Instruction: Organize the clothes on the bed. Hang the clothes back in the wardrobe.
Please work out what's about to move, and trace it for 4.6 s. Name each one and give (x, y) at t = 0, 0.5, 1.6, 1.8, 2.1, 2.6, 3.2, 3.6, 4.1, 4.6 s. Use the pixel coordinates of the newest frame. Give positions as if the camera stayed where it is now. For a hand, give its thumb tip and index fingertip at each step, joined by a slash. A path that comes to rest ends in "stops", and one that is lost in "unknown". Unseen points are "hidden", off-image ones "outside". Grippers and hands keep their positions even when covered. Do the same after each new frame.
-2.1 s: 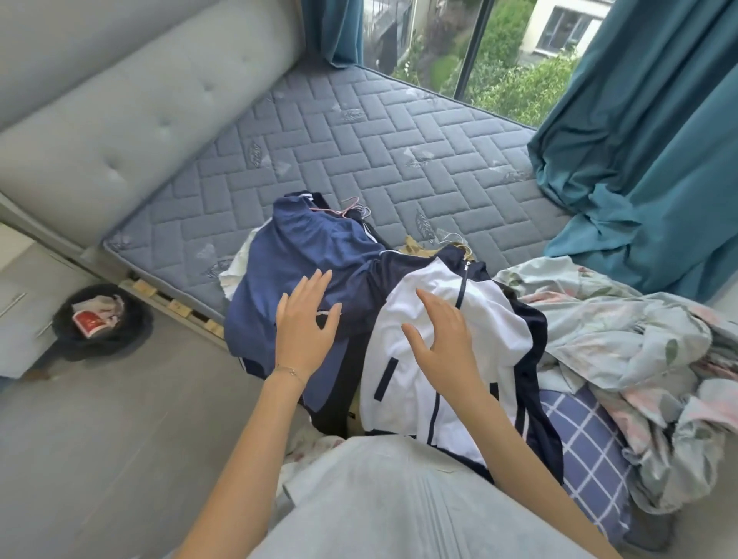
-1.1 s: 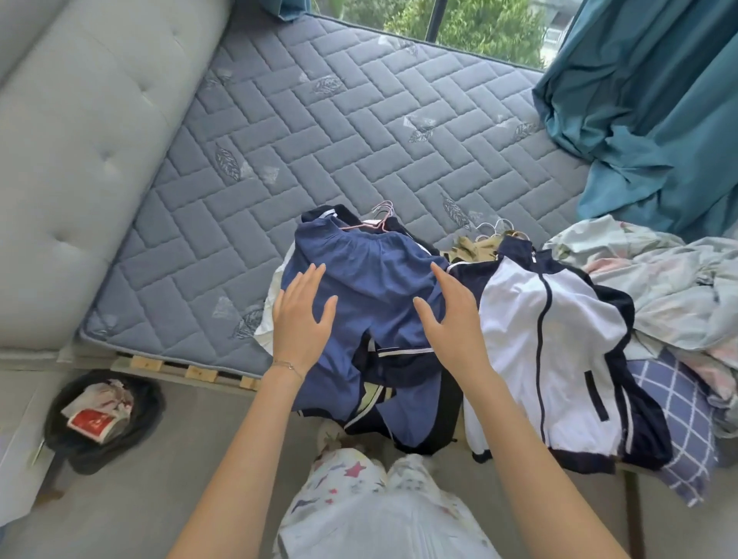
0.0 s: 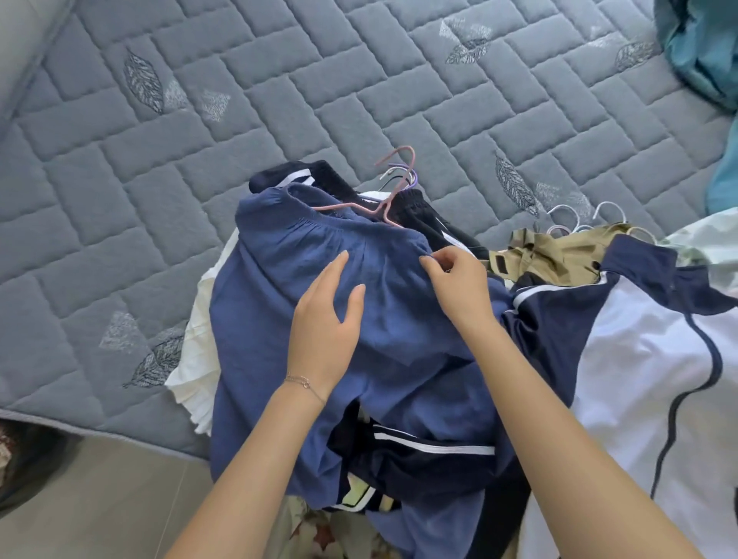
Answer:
blue trousers on pink hanger: (375, 328) (360, 357) (366, 370) (345, 396) (282, 497) hidden hidden hidden hidden hidden
dark striped track pants on purple hanger: (352, 436) (352, 436) (390, 263) (370, 291) (363, 378) hidden hidden hidden hidden hidden
left hand: (361, 284)/(346, 251) (349, 282)/(348, 268) (324, 317)/(327, 308) (296, 323)/(305, 315) (103, 364)/(142, 335) unknown
right hand: (425, 257)/(426, 264) (380, 319)/(370, 308) (428, 246)/(435, 262) (408, 264)/(424, 288) (385, 245)/(455, 304) unknown

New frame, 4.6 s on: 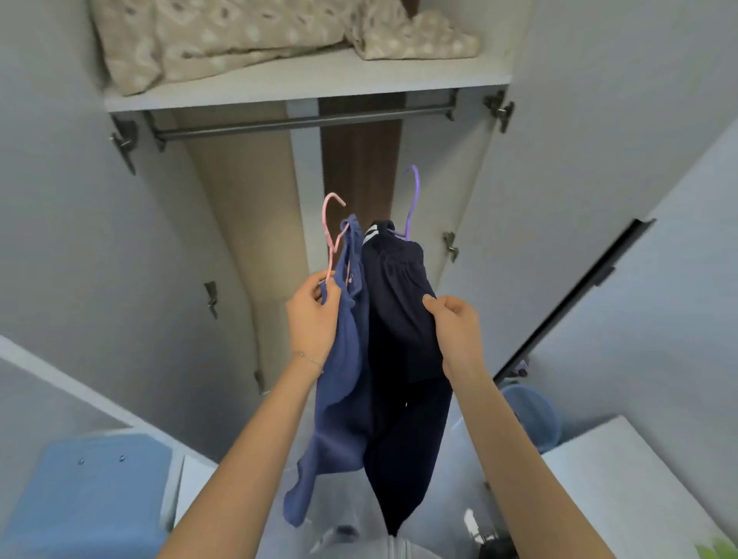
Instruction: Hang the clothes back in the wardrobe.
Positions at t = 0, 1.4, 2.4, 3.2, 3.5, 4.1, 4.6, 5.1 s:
blue trousers on pink hanger: (344, 369) (251, 237) (224, 241) (227, 260) (227, 260) (227, 260) (227, 260) hidden
dark striped track pants on purple hanger: (406, 363) (307, 242) (291, 233) (241, 250) (232, 254) (223, 249) stops
left hand: (328, 279)/(339, 288) (199, 171)/(209, 177) (186, 186)/(186, 191) (211, 213)/(197, 206) (209, 219)/(194, 212) (210, 231)/(199, 230) (224, 293)/(206, 290) (244, 518)/(203, 533)
right hand: (422, 297)/(441, 316) (315, 201)/(325, 211) (290, 188)/(299, 196) (225, 202)/(229, 202) (208, 214)/(209, 212) (232, 215)/(232, 208) (261, 268)/(253, 252) (254, 424)/(221, 419)

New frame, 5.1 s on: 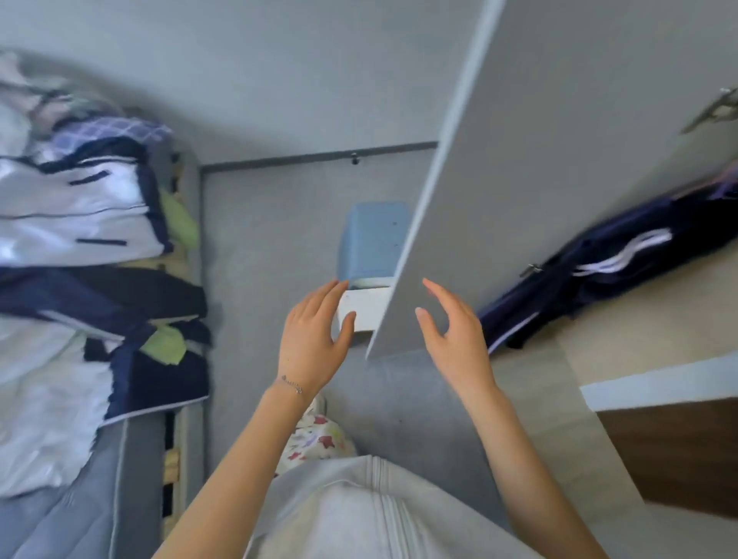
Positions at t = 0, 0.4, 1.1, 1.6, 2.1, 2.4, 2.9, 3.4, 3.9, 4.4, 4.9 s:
white ruffled skirt on dark hanger: (40, 403) (40, 403) (40, 403) (40, 403) (40, 403) (35, 398) (6, 390) (22, 420) (42, 419) (24, 408) (1, 392)
navy striped track pants on white hanger: (150, 386) (150, 386) (150, 386) (150, 386) (150, 386) (150, 386) (150, 386) (150, 386) (150, 386) (8, 369) outside
left hand: (350, 313)/(344, 287) (79, 333)/(61, 308) outside outside outside outside outside outside outside outside outside
right hand: (420, 310)/(424, 282) (175, 295)/(170, 264) outside outside outside outside outside outside outside outside outside

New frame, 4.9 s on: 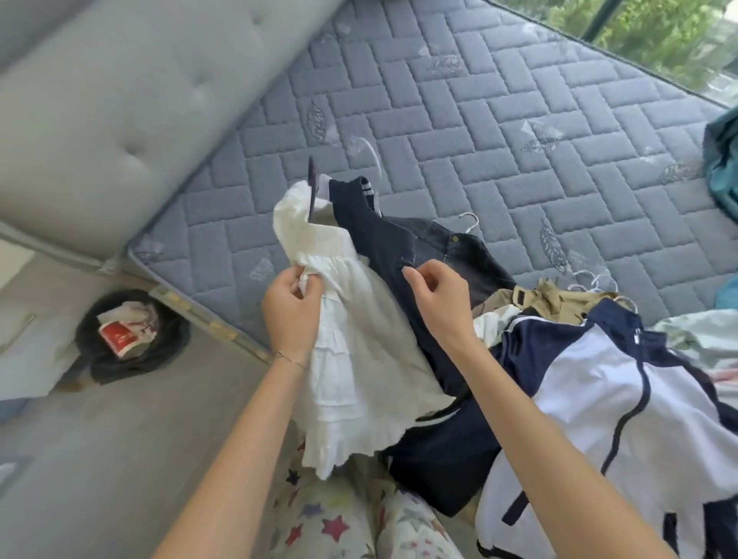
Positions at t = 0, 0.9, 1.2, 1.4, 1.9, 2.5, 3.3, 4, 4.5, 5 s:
white ruffled skirt on dark hanger: (346, 340) outside outside outside hidden hidden hidden hidden hidden hidden
navy striped track pants on white hanger: (406, 300) (37, 459) outside outside outside outside outside outside hidden hidden

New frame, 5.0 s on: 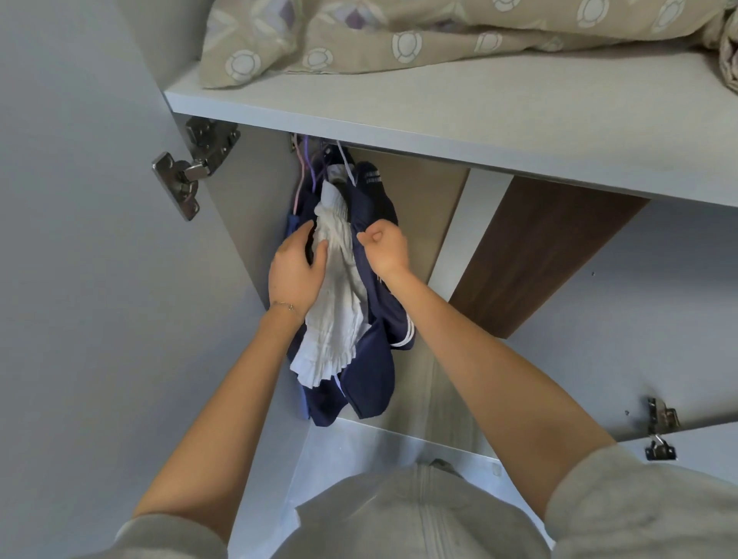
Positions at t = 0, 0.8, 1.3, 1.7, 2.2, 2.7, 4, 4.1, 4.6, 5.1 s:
navy striped track pants on white hanger: (377, 305) (356, 312) stops
left hand: (322, 240)/(310, 221) (286, 292)/(273, 267) (216, 541)/(173, 489) outside unknown
right hand: (364, 236)/(368, 245) (351, 288)/(359, 263) (293, 452)/(287, 387) outside unknown

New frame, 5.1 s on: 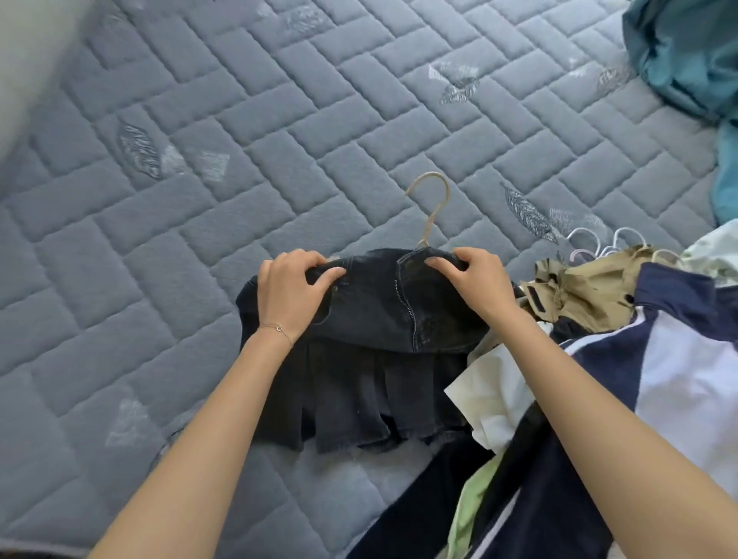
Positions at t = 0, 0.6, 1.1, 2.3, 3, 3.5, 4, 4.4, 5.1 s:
black denim pleated skirt on hanger: (369, 340) outside hidden hidden hidden hidden hidden hidden hidden
right hand: (426, 255)/(464, 278) outside/(144, 519) unknown

